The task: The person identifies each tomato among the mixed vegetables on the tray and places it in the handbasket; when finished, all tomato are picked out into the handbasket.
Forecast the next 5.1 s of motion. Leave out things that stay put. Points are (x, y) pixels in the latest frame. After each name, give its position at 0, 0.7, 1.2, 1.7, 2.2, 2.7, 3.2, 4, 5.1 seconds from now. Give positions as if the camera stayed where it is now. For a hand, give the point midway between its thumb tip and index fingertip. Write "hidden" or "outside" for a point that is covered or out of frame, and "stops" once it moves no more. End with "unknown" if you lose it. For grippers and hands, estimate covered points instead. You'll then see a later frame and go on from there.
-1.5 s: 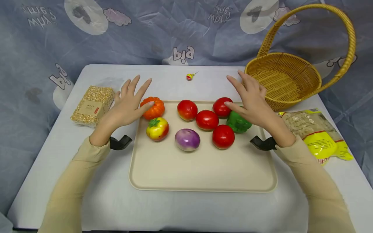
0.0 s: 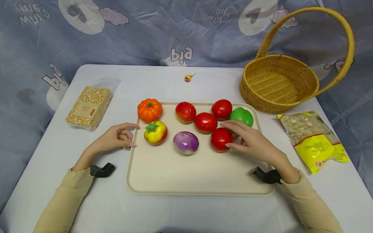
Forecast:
red tomato: (221, 139) (220, 140) (221, 142) (229, 132) (242, 108) (259, 79) (270, 74) (269, 79) (272, 82)
right hand: (229, 136) (221, 143) (222, 145) (229, 135) (244, 109) (260, 78) (273, 71) (276, 76) (285, 79)

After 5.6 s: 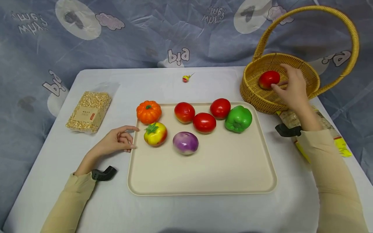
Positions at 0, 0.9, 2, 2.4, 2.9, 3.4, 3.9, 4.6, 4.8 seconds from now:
red tomato: (220, 108) (220, 108) (217, 110) (214, 112) (216, 105) (227, 95) (248, 86) (270, 83) (271, 83)
right hand: (281, 74) (246, 89) (220, 110) (215, 112) (217, 106) (229, 95) (252, 86) (276, 82) (277, 82)

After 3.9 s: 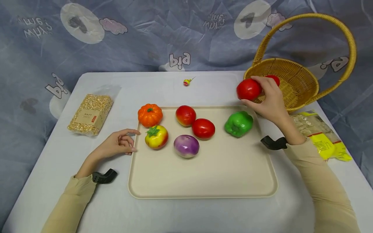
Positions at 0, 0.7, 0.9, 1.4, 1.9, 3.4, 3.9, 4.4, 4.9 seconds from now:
red tomato: (248, 90) (270, 87) (271, 87) (269, 85) (263, 84) (259, 82) stops
right hand: (252, 89) (276, 86) (277, 86) (275, 83) (270, 81) (271, 80) (272, 79) (266, 84) (249, 96)

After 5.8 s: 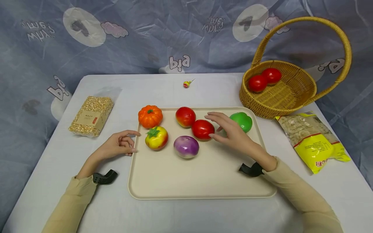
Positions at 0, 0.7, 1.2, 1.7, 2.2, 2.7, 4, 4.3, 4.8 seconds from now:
red tomato: (203, 129) (201, 131) (205, 130) (217, 117) (239, 101) (259, 87) (277, 88) (280, 88) (282, 88)
right hand: (212, 127) (204, 135) (206, 134) (221, 120) (242, 102) (264, 85) (282, 86) (285, 86) (290, 83)

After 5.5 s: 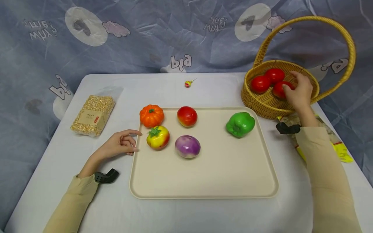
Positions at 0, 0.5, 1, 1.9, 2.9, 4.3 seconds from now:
red tomato with yellow patch: (187, 116) (187, 116) (187, 116) (187, 116) (187, 117) (242, 96)
right hand: (292, 77) (276, 77) (249, 84) (206, 104) (187, 115) (248, 94)

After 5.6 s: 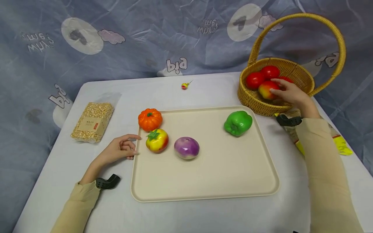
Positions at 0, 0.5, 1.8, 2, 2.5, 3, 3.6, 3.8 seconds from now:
right hand: (274, 85) (280, 83) (284, 79) (282, 77) (269, 75) (248, 79) (207, 89) (193, 98)

